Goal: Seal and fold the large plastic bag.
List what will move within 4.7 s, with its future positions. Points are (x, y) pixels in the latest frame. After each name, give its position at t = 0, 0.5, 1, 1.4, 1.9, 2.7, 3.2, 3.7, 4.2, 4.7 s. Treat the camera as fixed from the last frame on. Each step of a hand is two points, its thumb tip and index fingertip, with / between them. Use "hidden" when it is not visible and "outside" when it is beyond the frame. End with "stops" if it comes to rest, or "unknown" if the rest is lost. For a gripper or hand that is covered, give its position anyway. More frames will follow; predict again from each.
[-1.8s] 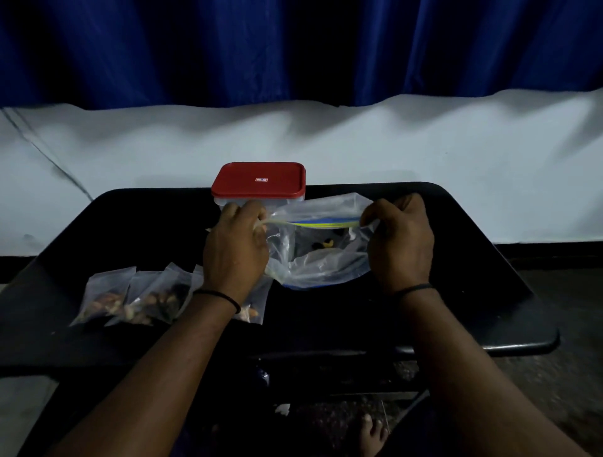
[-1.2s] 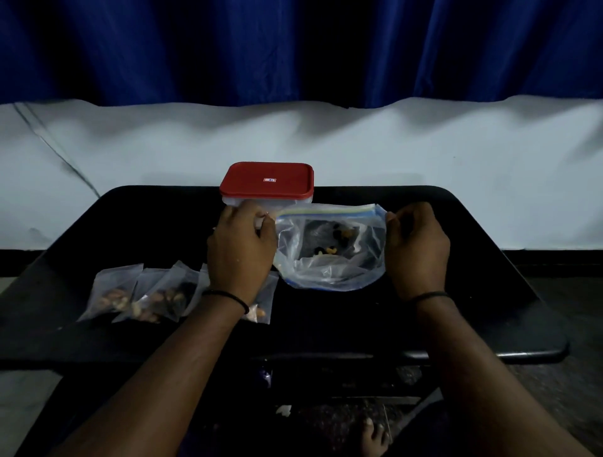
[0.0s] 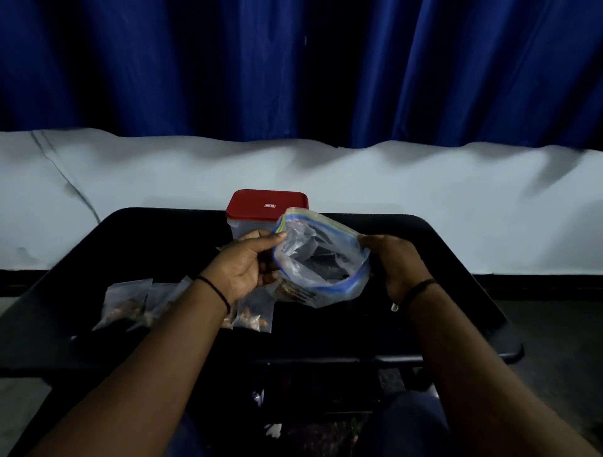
large clear zip bag with blue seal: (320, 259) (316, 255) (307, 247) (315, 256) (324, 266) (325, 265) (317, 261) (321, 266) (318, 260) (319, 265)
left hand: (285, 235)/(277, 239) (246, 215)/(254, 213) (240, 201)/(244, 198) (348, 229)/(335, 204) (350, 230)/(355, 224) (301, 229)/(291, 232) (249, 224)/(251, 223) (243, 229)/(254, 224) (249, 212)/(260, 206) (346, 214)/(331, 198)
right hand: (356, 240)/(355, 246) (391, 228)/(398, 231) (380, 218)/(385, 220) (364, 219)/(374, 223) (366, 236)/(369, 228) (374, 232)/(393, 236) (370, 231)/(371, 233) (388, 232)/(400, 229) (391, 242)/(396, 248) (381, 212)/(383, 225)

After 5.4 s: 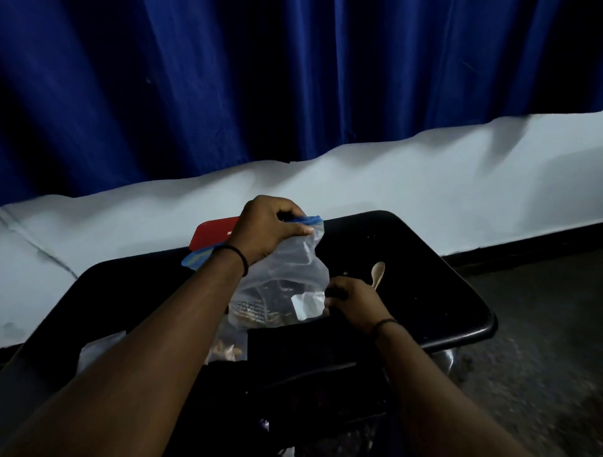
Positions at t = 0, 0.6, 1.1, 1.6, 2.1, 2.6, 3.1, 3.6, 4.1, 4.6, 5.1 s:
large clear zip bag with blue seal: (283, 278) (287, 266) (292, 261) (300, 266) (300, 276) (293, 273) (276, 281) (283, 271) (290, 266) (270, 266) (284, 257)
left hand: (311, 231)/(306, 223) (312, 211)/(305, 208) (309, 191)/(307, 189) (316, 194)/(320, 197) (317, 208)/(315, 196) (224, 259)/(221, 262) (204, 234)/(215, 244) (268, 309)/(262, 305) (265, 306)/(255, 285) (218, 202)/(216, 205) (203, 196)/(206, 200)
right hand: (325, 302)/(321, 297) (322, 288)/(320, 288) (354, 281)/(347, 284) (352, 262)/(351, 266) (332, 206)/(332, 203) (339, 193)/(335, 195) (223, 242)/(222, 232) (229, 211)/(231, 213) (230, 186)/(239, 189) (283, 222)/(295, 216) (356, 181)/(354, 195)

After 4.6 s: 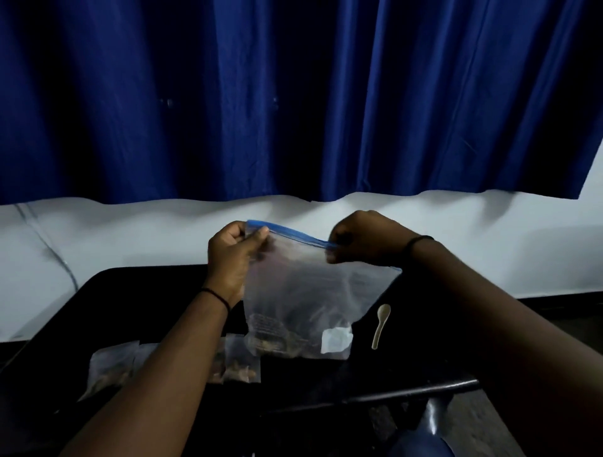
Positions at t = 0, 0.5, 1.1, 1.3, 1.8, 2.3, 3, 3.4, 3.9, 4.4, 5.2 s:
large clear zip bag with blue seal: (306, 295) (318, 288) (317, 290) (312, 282) (310, 292) (311, 295) (310, 309) (310, 316) (314, 296) (318, 317) (314, 309)
left hand: (267, 232)/(265, 234) (254, 224)/(255, 228) (251, 230)/(254, 255) (243, 217)/(253, 239) (258, 244)/(258, 258) (270, 260)/(255, 270) (258, 265)/(259, 262) (280, 268)/(271, 275) (293, 273)/(291, 272) (294, 338)/(291, 342) (299, 313)/(284, 313)
right hand: (323, 257)/(333, 253) (386, 231)/(383, 242) (373, 233)/(367, 252) (374, 217)/(370, 232) (365, 253)/(363, 265) (361, 267)/(367, 272) (370, 283)/(370, 286) (330, 300)/(335, 289) (337, 275)/(338, 270) (345, 332)/(348, 337) (340, 314)/(342, 308)

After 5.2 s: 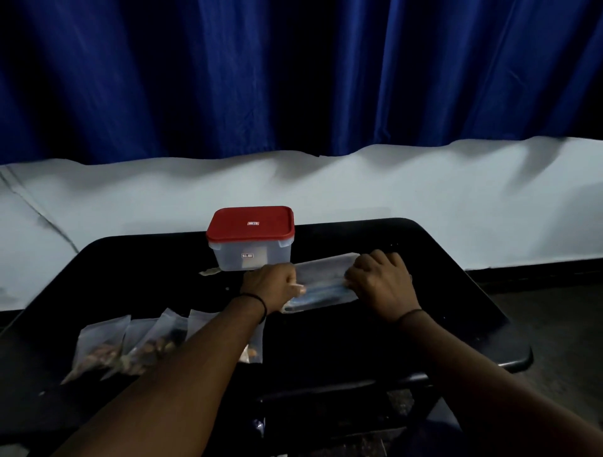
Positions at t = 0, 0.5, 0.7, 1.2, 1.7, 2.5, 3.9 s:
large clear zip bag with blue seal: (322, 283) (319, 281) (322, 276) (322, 280) (319, 298) (342, 276) (359, 291)
clear plastic box: (252, 253) (252, 253) (252, 253) (252, 253) (252, 253) (252, 253) (208, 253)
left hand: (305, 285)/(289, 286) (300, 277)/(295, 284) (311, 293)/(298, 273) (286, 293)/(295, 293) (294, 278)/(289, 290) (324, 275)/(326, 264) (215, 310)/(203, 282)
right hand: (353, 286)/(356, 280) (348, 301)/(345, 291) (343, 302)/(345, 302) (349, 299)/(350, 302) (348, 289)/(349, 296) (355, 296)/(356, 281) (218, 251)/(229, 223)

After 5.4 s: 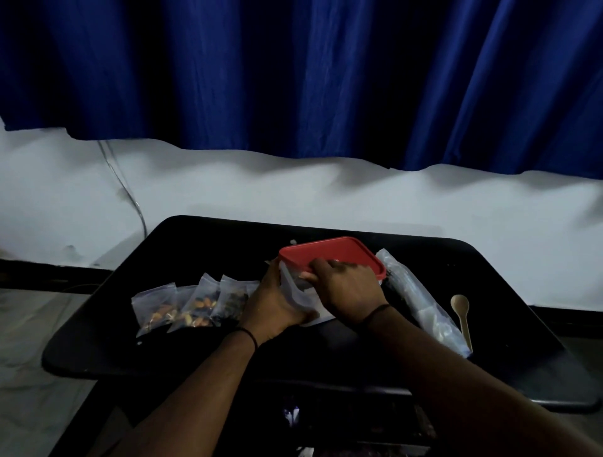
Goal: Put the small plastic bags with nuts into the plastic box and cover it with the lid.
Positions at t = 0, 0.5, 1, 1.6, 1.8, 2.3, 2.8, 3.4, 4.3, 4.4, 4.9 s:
large clear zip bag with blue seal: (424, 304) (424, 304) (424, 304) (424, 304) (424, 304) (428, 308) (472, 284) (371, 257) (340, 277) (344, 277) (365, 275)
clear plastic box: (316, 297) (326, 282) (336, 277) (333, 279) (333, 279) (333, 279) (333, 279) (333, 279) (333, 279) (333, 279) (344, 277)
red box lid: (333, 255) (326, 211) (451, 227) (435, 264) (438, 269) stops
left hand: (323, 311)/(290, 257) (317, 314)/(292, 255) (347, 304)/(326, 242) (402, 306)/(402, 284) (394, 294)/(404, 279) (392, 288)/(394, 280) (413, 228)/(416, 251) (317, 238)/(300, 241) (293, 254)/(296, 250) (300, 262)/(300, 253) (329, 263)/(317, 273)
right hand: (306, 272)/(322, 279) (346, 230)/(341, 210) (478, 234)/(481, 230) (459, 278)/(471, 280) (439, 261)/(446, 275) (407, 297)/(414, 297) (439, 278)/(429, 281) (393, 251)/(413, 262) (353, 257)/(351, 253) (349, 259)/(349, 257) (350, 286)/(358, 293)

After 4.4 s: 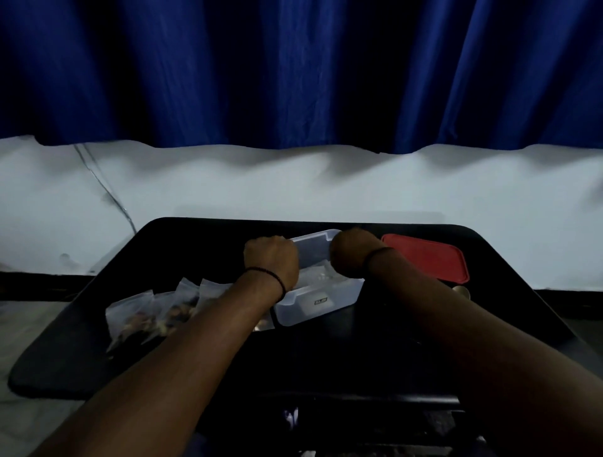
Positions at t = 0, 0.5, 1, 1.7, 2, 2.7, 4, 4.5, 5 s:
large clear zip bag with blue seal: (318, 279) (332, 278) stops
clear plastic box: (317, 285) (329, 275) (343, 270) stops
small bag of nuts: (264, 322) (264, 322) (264, 322) (244, 310) (248, 297) (331, 260) (335, 266) (335, 266) hidden
small bag of nuts: (212, 293) (212, 293) (228, 313) (219, 307) (225, 296) (243, 275) (347, 260) (348, 267) (348, 267)
small bag of nuts: (181, 305) (181, 305) (181, 305) (181, 305) (181, 305) (181, 305) (202, 303) (210, 303) (254, 276)
left hand: (281, 261)/(282, 251) (312, 260)/(302, 272) (222, 268)/(220, 269) (219, 288)/(208, 298) (220, 294)/(212, 288) (232, 260)/(231, 263) (197, 285)/(175, 284) (201, 282)/(197, 287) (240, 256)/(238, 256)
right hand: (335, 255)/(337, 252) (334, 285)/(345, 291) (305, 285)/(303, 290) (241, 312)/(255, 313) (250, 304)/(270, 287) (335, 254)/(335, 254) (367, 251)/(370, 251) (359, 242)/(357, 229) (267, 266)/(273, 267)

